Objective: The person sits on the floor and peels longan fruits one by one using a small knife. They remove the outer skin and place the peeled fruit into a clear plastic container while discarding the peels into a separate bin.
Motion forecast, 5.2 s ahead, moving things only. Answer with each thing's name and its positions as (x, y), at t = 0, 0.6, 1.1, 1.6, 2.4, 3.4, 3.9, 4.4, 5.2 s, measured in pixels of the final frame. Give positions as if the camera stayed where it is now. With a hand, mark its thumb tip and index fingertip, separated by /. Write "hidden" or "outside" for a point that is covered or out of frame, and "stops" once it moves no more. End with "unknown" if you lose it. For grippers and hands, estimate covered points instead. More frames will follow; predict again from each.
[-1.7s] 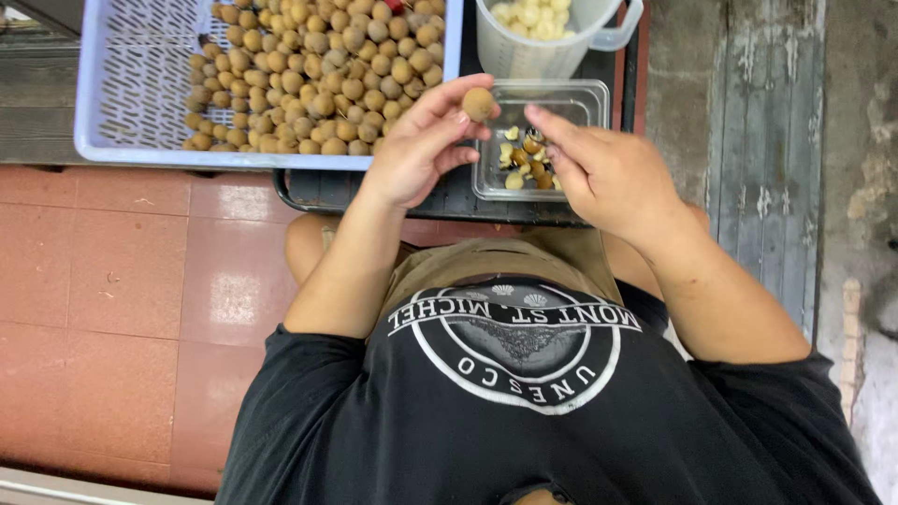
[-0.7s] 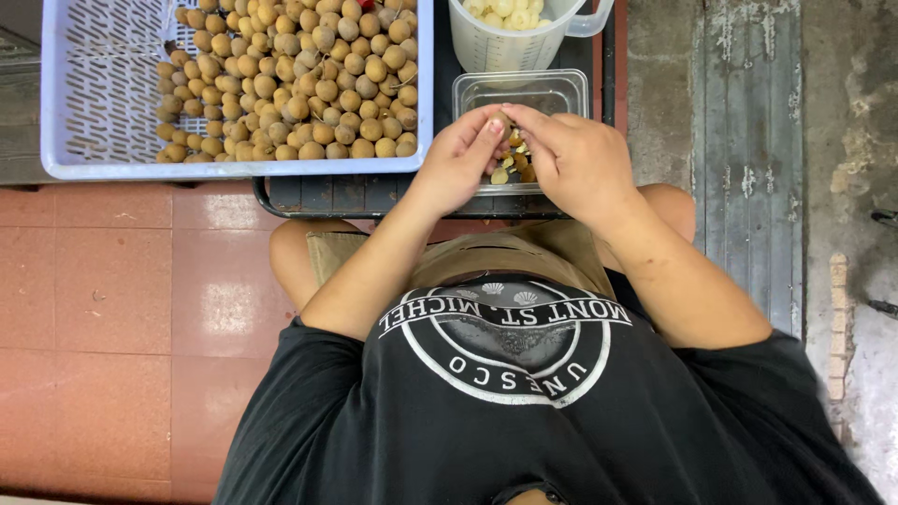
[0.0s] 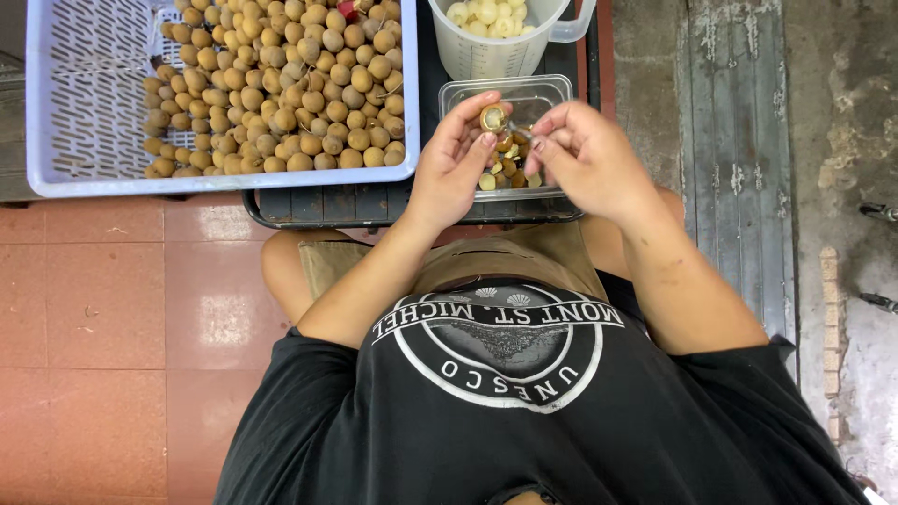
small metal pitting knife with yellow handle: (521, 132) (528, 142) (518, 146) (517, 146) (513, 140) (541, 149) (544, 146) (539, 120) hidden
round brown longan: (492, 119) (510, 137) (497, 143) (496, 144) (495, 145) (499, 138) (499, 137) (497, 123) (497, 116)
left hand: (492, 138)/(495, 96) (505, 152)/(516, 119) (488, 134)/(506, 136) (474, 128)/(495, 125) (481, 113)/(492, 160) (491, 103)/(507, 161) (489, 108)/(495, 157) (498, 133)/(499, 102) (488, 132)/(500, 91)
right hand: (539, 144)/(538, 133) (533, 142)/(531, 140) (518, 154)/(527, 144) (520, 152)/(532, 142) (521, 156)/(524, 146) (523, 142)/(521, 166) (542, 139)/(537, 163) (520, 130)/(523, 121) (543, 133)/(528, 102)

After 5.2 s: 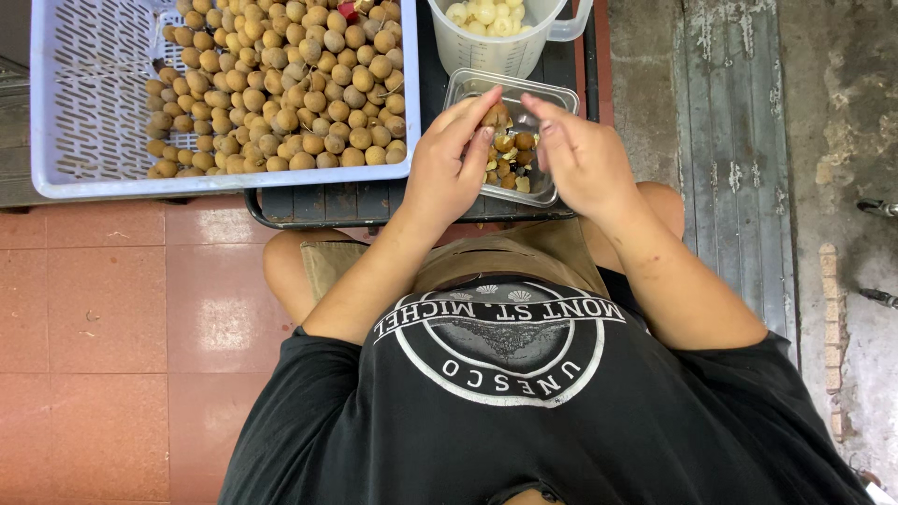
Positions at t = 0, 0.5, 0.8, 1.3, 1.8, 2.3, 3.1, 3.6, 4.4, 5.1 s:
small metal pitting knife with yellow handle: hidden hidden hidden hidden (532, 134) (545, 186) (562, 175) hidden hidden hidden
round brown longan: hidden hidden hidden hidden hidden hidden hidden (361, 68) (498, 142) (494, 140)
left hand: (486, 130)/(498, 89) (490, 133)/(498, 100) (491, 134)/(495, 99) (487, 131)/(500, 103) (494, 135)/(493, 104) (444, 141)/(446, 124) (296, 97)/(287, 64) (356, 74)/(367, 44) (487, 134)/(506, 124) (486, 134)/(501, 149)
right hand: (541, 131)/(526, 100) (525, 144)/(507, 111) (527, 147)/(512, 110) (531, 138)/(516, 110) (542, 143)/(532, 101) (525, 205)/(543, 155) (544, 199)/(542, 146) (540, 191)/(517, 163) (530, 162)/(502, 127) (517, 154)/(500, 126)

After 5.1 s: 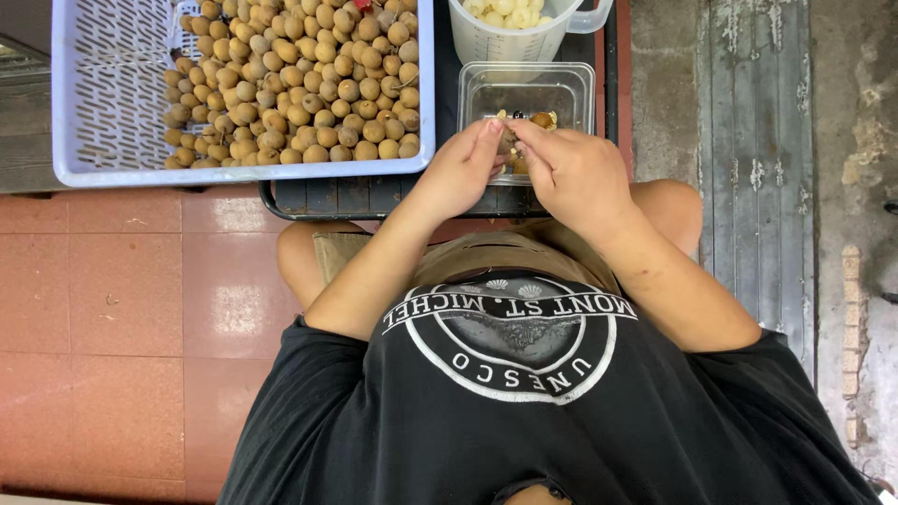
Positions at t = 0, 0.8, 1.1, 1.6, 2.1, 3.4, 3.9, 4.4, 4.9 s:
round brown longan: (505, 139) (508, 126) (510, 127) (508, 133) (511, 148) (523, 140) (522, 149) (506, 132) (521, 127)
left hand: (496, 132)/(511, 147) (494, 134)/(507, 103) (497, 136)/(508, 105) (498, 142)/(506, 112) (494, 129)/(515, 135) (517, 124)/(518, 134) (513, 116)/(510, 155) (498, 99)/(503, 155) (514, 141)/(527, 94)
right hand: (528, 152)/(511, 125) (542, 156)/(546, 140) (543, 146)/(540, 146) (540, 149)/(543, 146) (528, 168)/(541, 158) (538, 153)/(556, 151) (541, 158)/(543, 166) (539, 137)/(535, 161) (552, 153)/(534, 122)

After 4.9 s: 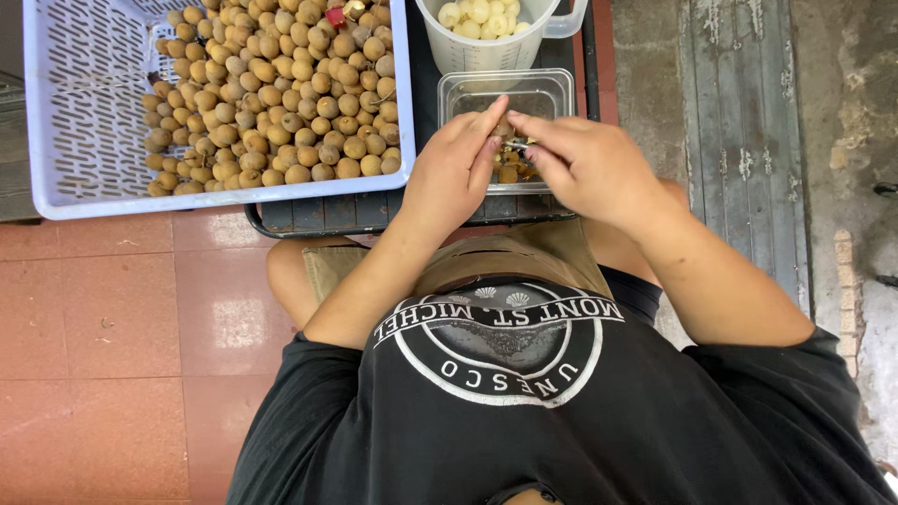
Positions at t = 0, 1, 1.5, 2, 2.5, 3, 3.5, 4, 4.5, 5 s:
round brown longan: (501, 129) (497, 131) (499, 122) (500, 125) (504, 132) (506, 136) (517, 122) (496, 126) (498, 139) (494, 147)
left hand: (495, 143)/(504, 95) (482, 125)/(501, 106) (490, 133)/(494, 102) (491, 135)/(497, 109) (492, 134)/(500, 110) (489, 132)/(496, 118) (487, 118)/(495, 107) (509, 125)/(506, 98) (509, 150)/(493, 88) (504, 155)/(487, 101)
right hand: (533, 153)/(513, 123) (528, 132)/(518, 111) (523, 143)/(506, 103) (526, 143)/(505, 108) (527, 147)/(508, 111) (527, 142)/(513, 118) (538, 125)/(529, 104) (527, 135)/(518, 103) (529, 157)/(509, 119) (529, 159)/(505, 129)

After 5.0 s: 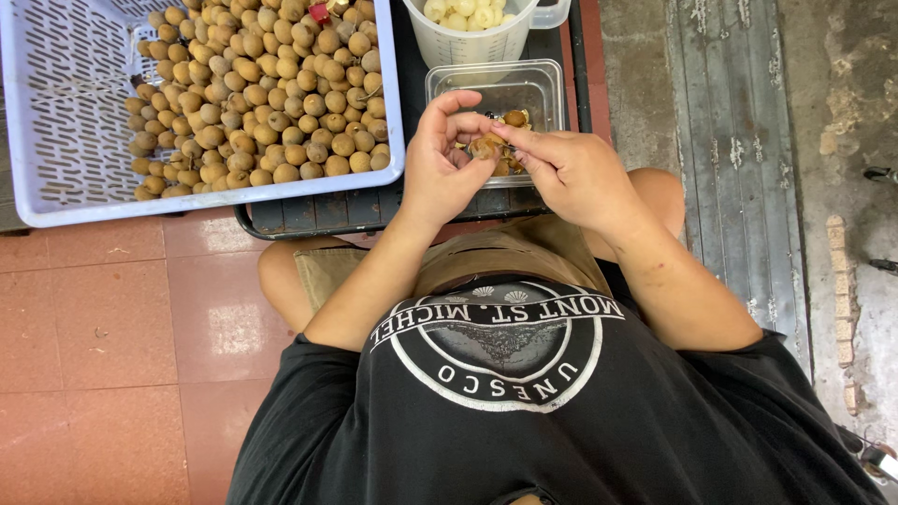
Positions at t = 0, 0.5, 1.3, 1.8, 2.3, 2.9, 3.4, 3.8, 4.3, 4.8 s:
small metal pitting knife with yellow handle: hidden hidden (523, 145) (530, 152) (514, 150) (501, 145) (498, 159) (509, 154) (521, 149) (531, 144)
round brown longan: (485, 146) (481, 134) (463, 149) (454, 157) (454, 157) hidden hidden hidden hidden hidden
round brown longan: hidden hidden hidden hidden (361, 51) (466, 127) (480, 144) (481, 150) (487, 159) (492, 148)
right hand: (521, 157)/(496, 127) (516, 148)/(497, 115) (535, 153)/(526, 134) (533, 172)/(528, 133) (516, 161)/(497, 124) (512, 157)/(479, 109) (516, 167)/(483, 134) (511, 160)/(485, 133) (507, 159)/(487, 138) (534, 154)/(525, 113)

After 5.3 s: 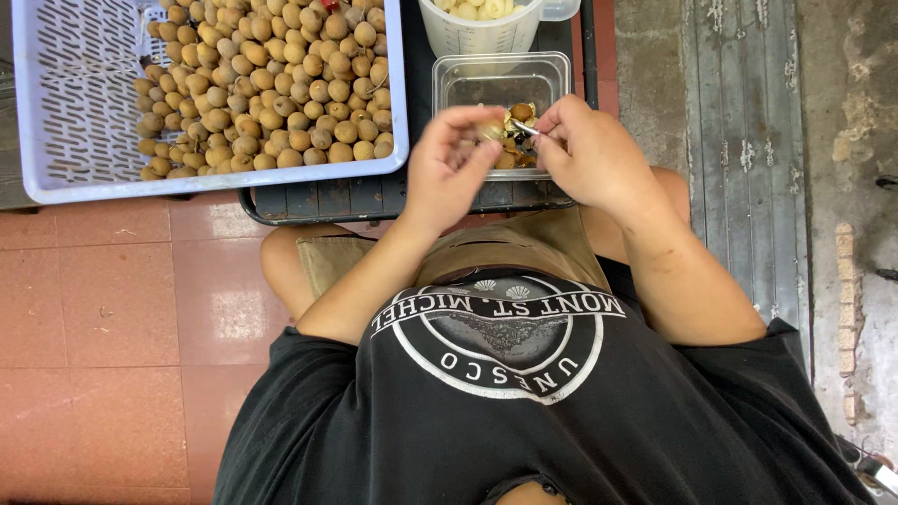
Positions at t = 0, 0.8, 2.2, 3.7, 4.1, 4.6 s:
small metal pitting knife with yellow handle: (526, 129) (512, 142) (512, 142) (510, 136) (531, 103) (523, 151)
round brown longan: (490, 133) (492, 135) (502, 144) (490, 136) (500, 116) (505, 131)
left hand: (499, 152)/(494, 120) (491, 148)/(494, 112) (493, 124)/(501, 131) (484, 99)/(506, 142) (500, 126)/(507, 104) (501, 141)/(507, 108)
right hand: (536, 142)/(544, 132) (525, 150)/(527, 140) (523, 152)/(538, 154) (513, 139)/(513, 163) (547, 111)/(541, 116) (535, 157)/(508, 116)

